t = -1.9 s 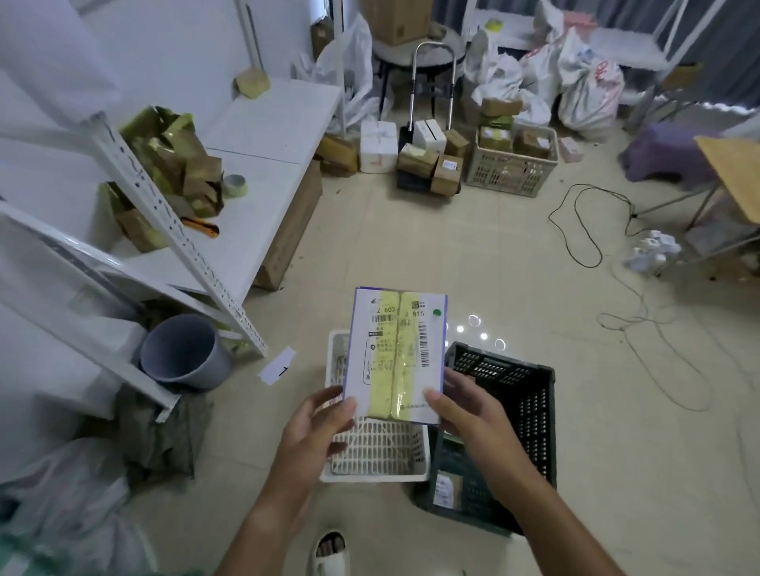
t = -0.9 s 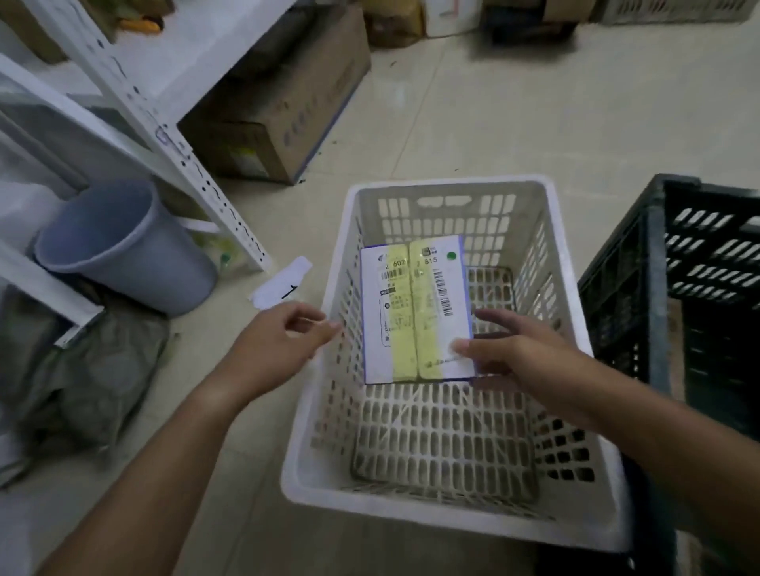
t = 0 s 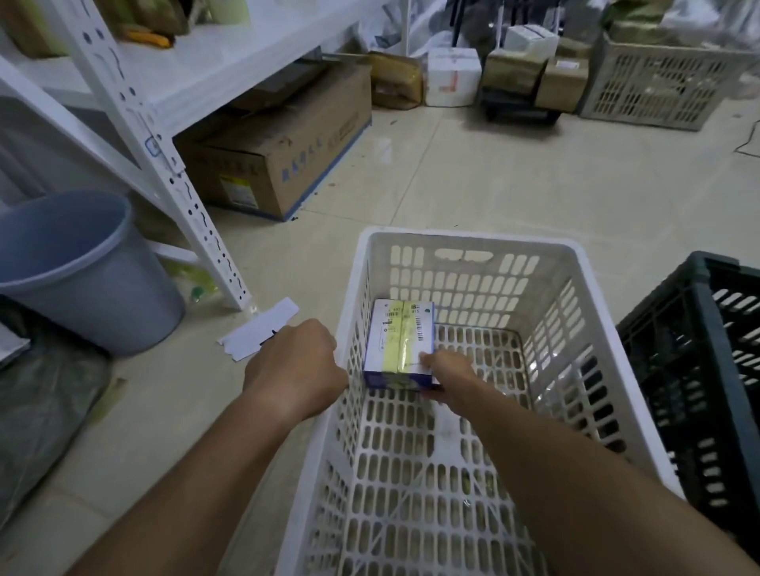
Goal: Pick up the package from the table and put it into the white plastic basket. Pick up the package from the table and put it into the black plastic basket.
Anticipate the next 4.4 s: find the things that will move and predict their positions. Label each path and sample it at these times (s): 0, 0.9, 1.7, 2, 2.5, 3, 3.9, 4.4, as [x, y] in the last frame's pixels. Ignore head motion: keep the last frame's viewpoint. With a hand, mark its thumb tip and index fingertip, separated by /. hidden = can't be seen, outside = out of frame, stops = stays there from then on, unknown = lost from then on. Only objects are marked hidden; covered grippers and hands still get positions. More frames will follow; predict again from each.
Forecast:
left hand: [327, 372]/[315, 371] [370, 362]/[359, 354] unknown
right hand: [423, 358]/[423, 358] [561, 383]/[543, 357] unknown

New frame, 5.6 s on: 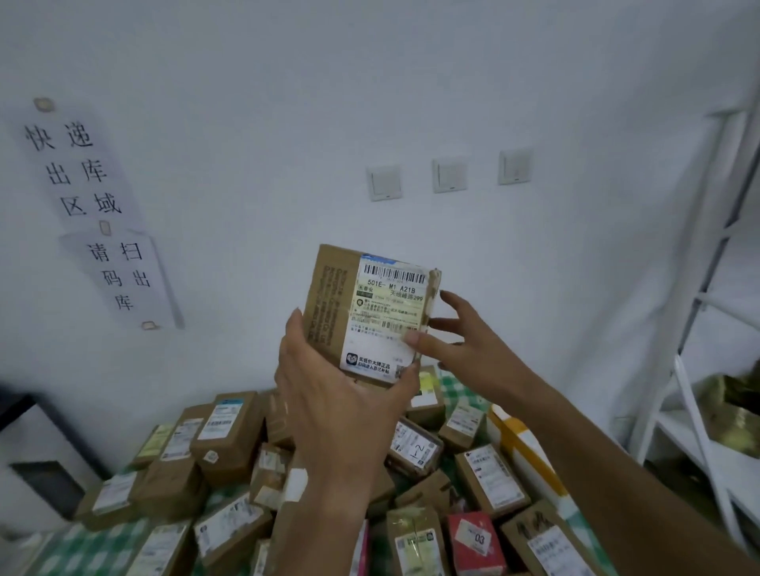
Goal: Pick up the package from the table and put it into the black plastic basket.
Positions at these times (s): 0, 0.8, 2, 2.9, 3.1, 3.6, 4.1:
wide brown box with white and yellow label: [370, 315] [376, 292] [356, 295] [475, 367] [676, 440] hidden hidden
left hand: [419, 365]/[303, 307] [421, 342]/[309, 290] [271, 358]/[290, 326] [390, 431]/[395, 393] [577, 522]/[547, 451] unknown
right hand: [407, 337]/[432, 283] [400, 319]/[427, 254] [387, 315]/[408, 266] [525, 403]/[534, 359] outside unknown

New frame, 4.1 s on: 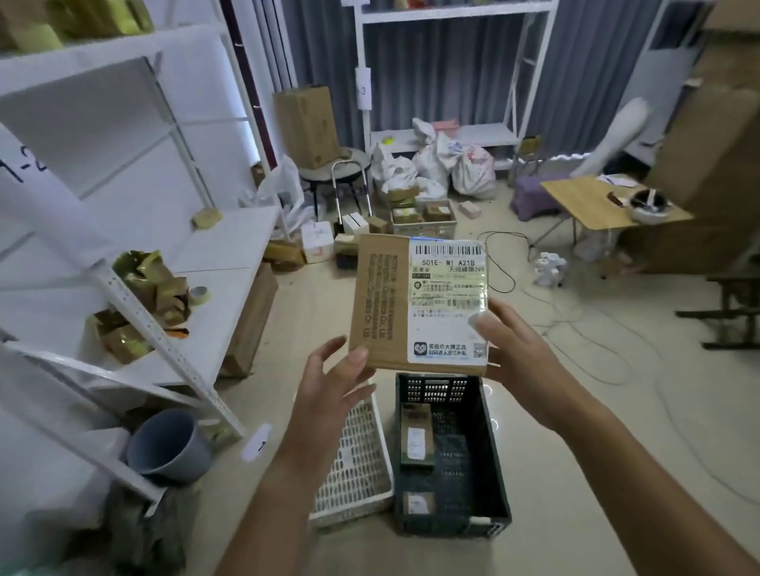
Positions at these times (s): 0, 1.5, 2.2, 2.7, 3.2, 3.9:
wide brown box with white and yellow label: [420, 304] [453, 402] [433, 436] hidden hidden [416, 416]
left hand: [363, 357]/[352, 336] [439, 414]/[422, 417] [409, 506]/[410, 505] unknown
right hand: [471, 320]/[470, 292] [473, 405]/[475, 397] [445, 436]/[443, 439] unknown

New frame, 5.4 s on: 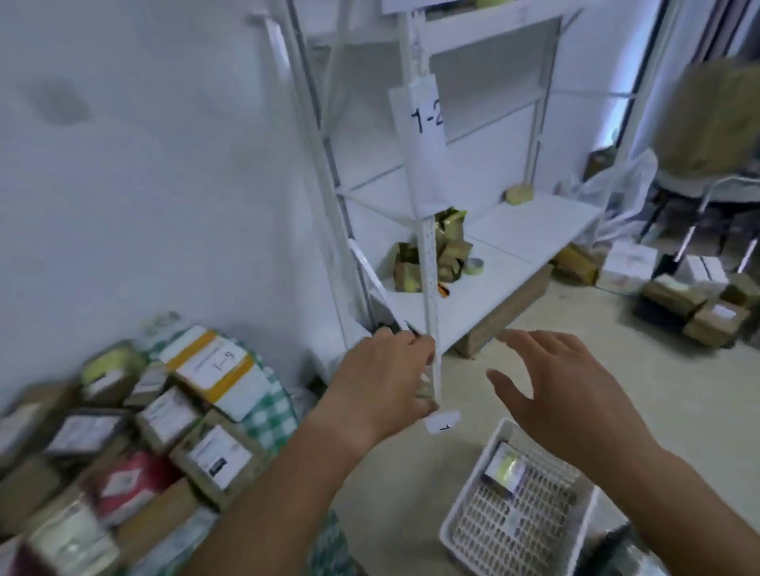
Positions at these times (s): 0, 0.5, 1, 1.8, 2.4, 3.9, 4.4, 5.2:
left hand: [442, 395]/[428, 362] outside outside outside outside outside unknown
right hand: [489, 371]/[498, 331] outside/[294, 523] outside outside outside outside outside outside

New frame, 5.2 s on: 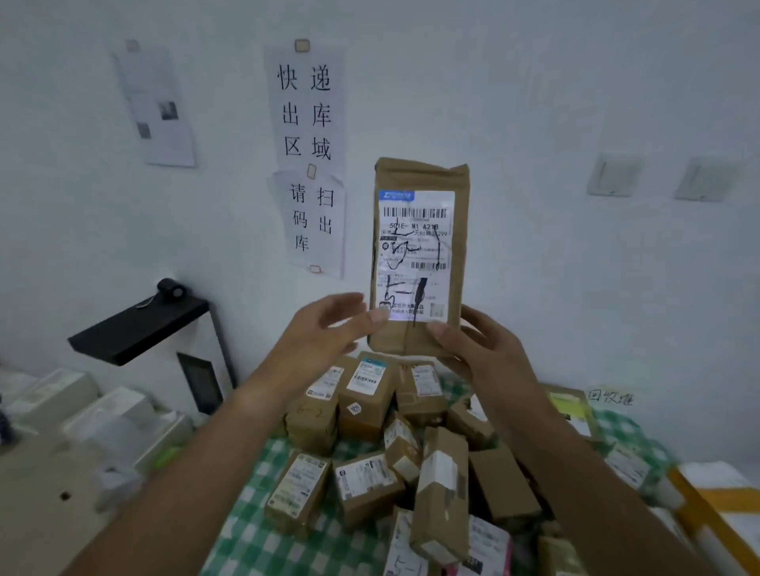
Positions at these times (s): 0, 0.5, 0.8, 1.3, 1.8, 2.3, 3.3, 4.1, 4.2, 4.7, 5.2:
narrow brown box with scribbled label: [418, 257] [484, 247] [605, 268] hidden hidden hidden hidden hidden hidden hidden hidden
left hand: [387, 313]/[367, 292] [439, 312]/[435, 295] [548, 334]/[539, 317] outside unknown
right hand: [437, 332]/[440, 304] [489, 321]/[503, 296] [608, 352]/[621, 325] unknown

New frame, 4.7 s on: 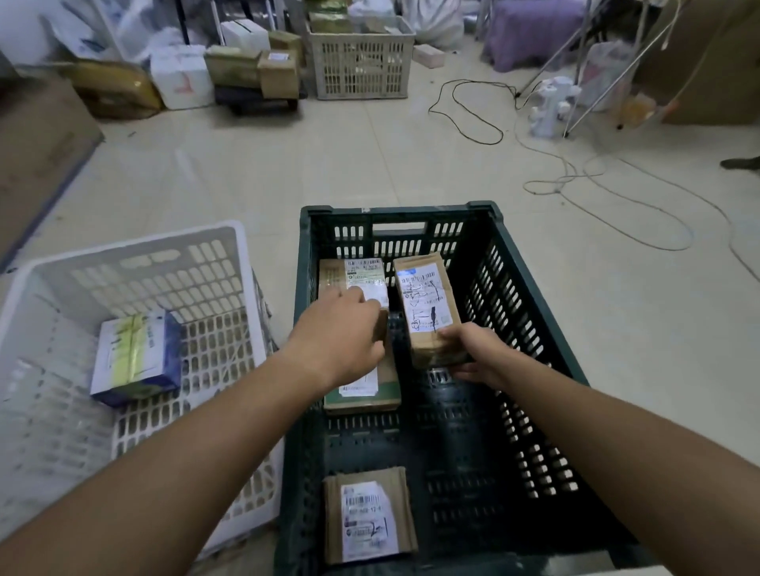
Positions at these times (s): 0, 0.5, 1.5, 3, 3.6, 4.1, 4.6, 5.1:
narrow brown box with scribbled label: [427, 308] [417, 326] [420, 301] [420, 301] hidden hidden hidden hidden
left hand: [382, 336]/[372, 320] [341, 340]/[335, 324] [338, 347]/[329, 297] unknown
right hand: [440, 335]/[440, 337] [424, 351]/[426, 354] [439, 346]/[466, 341] unknown

